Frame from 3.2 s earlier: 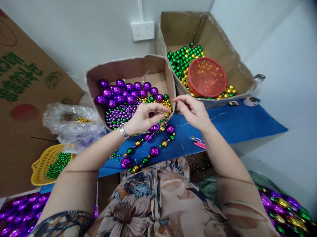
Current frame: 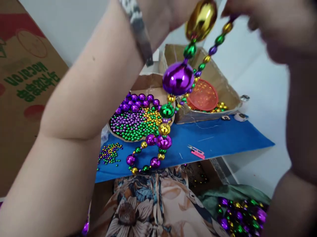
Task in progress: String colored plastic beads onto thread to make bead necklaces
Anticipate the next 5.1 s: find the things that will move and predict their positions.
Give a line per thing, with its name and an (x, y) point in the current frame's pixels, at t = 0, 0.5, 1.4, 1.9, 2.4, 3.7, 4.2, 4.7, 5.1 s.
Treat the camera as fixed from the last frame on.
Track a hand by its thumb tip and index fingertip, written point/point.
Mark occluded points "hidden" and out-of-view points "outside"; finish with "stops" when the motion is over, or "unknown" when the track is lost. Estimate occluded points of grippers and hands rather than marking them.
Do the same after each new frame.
purple, green and gold bead necklace: hidden hidden (158, 147) (160, 148) (157, 146) (155, 138) (151, 147) (160, 152) (163, 149)

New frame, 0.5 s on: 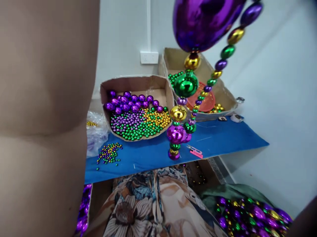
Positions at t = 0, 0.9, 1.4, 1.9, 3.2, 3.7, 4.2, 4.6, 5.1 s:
purple, green and gold bead necklace: hidden (159, 143) (160, 145) (157, 144) (155, 136) (152, 146) (160, 150) (163, 148) (162, 148)

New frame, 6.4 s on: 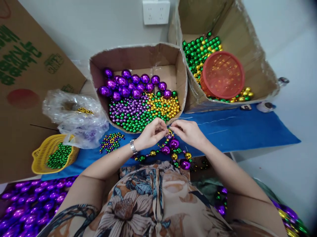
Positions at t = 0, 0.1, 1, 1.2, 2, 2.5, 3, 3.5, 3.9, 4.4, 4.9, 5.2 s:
left hand: (168, 133)/(166, 129) (167, 133)/(166, 133) (151, 123)/(151, 127) (146, 121)/(143, 129) (149, 116)/(150, 123) (169, 129)/(174, 128) (165, 123)/(165, 130) (164, 122)/(164, 127) (163, 123)/(165, 129) (161, 124)/(162, 128) (163, 127)/(164, 133) (168, 129)/(168, 135)
right hand: (172, 128)/(171, 129) (173, 129)/(171, 131) (190, 122)/(188, 126) (193, 120)/(192, 125) (189, 127)/(186, 131) (173, 114)/(168, 116) (169, 128)/(165, 126) (168, 132)/(168, 134) (167, 130)/(164, 124) (173, 130)/(174, 134) (179, 126)/(177, 127) (171, 125)/(169, 125)

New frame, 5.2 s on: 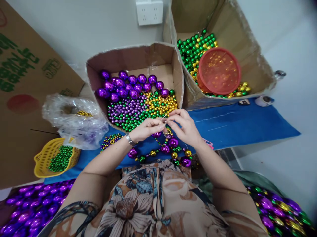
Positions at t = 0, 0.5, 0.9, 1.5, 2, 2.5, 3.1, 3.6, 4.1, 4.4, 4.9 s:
purple, green and gold bead necklace: (165, 148) (165, 148) (165, 149) (166, 149) (166, 147) (166, 148) (168, 149) (171, 147) (172, 148) (172, 147) (168, 149)
pale pink thread snips: (209, 142) (209, 142) (209, 142) (209, 142) (209, 142) (209, 142) (209, 142) (204, 141) (202, 140) (202, 140) (185, 133)
left hand: (166, 127)/(166, 133) (163, 120)/(165, 124) (163, 124)/(166, 126) (161, 122)/(164, 124) (157, 121)/(154, 129) (156, 124)/(152, 132) (170, 130)/(173, 127) (172, 142)/(180, 132) (172, 135)/(177, 132) (171, 133)/(175, 129) (170, 134)/(176, 125)
right hand: (169, 123)/(167, 123) (170, 129)/(168, 129) (165, 129)/(165, 122) (166, 129)/(168, 130) (200, 117)/(193, 125) (187, 123)/(188, 130) (174, 127)/(173, 130) (193, 106)/(191, 111) (203, 140)/(204, 136) (202, 139)/(201, 137) (186, 133)/(182, 132)

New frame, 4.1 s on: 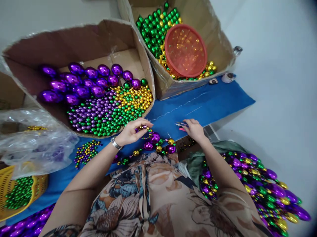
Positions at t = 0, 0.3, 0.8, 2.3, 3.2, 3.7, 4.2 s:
purple, green and gold bead necklace: (150, 144) (150, 144) (145, 146) (149, 144) (145, 146) stops
pale pink thread snips: (182, 125) (183, 125) (162, 124) (166, 123) stops
bright pink lighter: (183, 130) (183, 130) hidden (179, 128) (154, 122) (152, 118) (164, 119)
left hand: (147, 130)/(152, 126) (146, 129)/(149, 124) (145, 130)/(149, 119) (144, 130)/(144, 112) (145, 131)/(146, 113) (145, 131)/(146, 112) (144, 128)/(143, 109)
right hand: (182, 125)/(182, 122) (181, 125)/(181, 123) (163, 124)/(159, 123) (179, 127)/(179, 125) (149, 124)/(154, 126) (146, 120)/(153, 123) (160, 121)/(163, 120)

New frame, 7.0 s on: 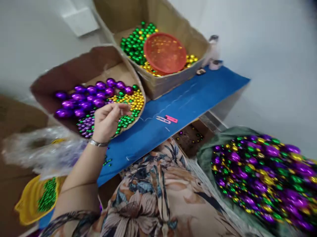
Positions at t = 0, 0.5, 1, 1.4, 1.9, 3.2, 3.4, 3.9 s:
long white thread: (151, 118) (130, 128) (147, 135) (136, 134) (133, 133) (135, 120) (133, 121) (133, 123)
long thin needle: (186, 102) (186, 102) (186, 102) (186, 102) (186, 102) hidden hidden (144, 126)
left hand: (115, 108)/(122, 107) (120, 140)/(133, 142) (140, 140)/(144, 142) (128, 145)/(130, 147) (124, 151)/(127, 147) (136, 132)/(139, 134) stops

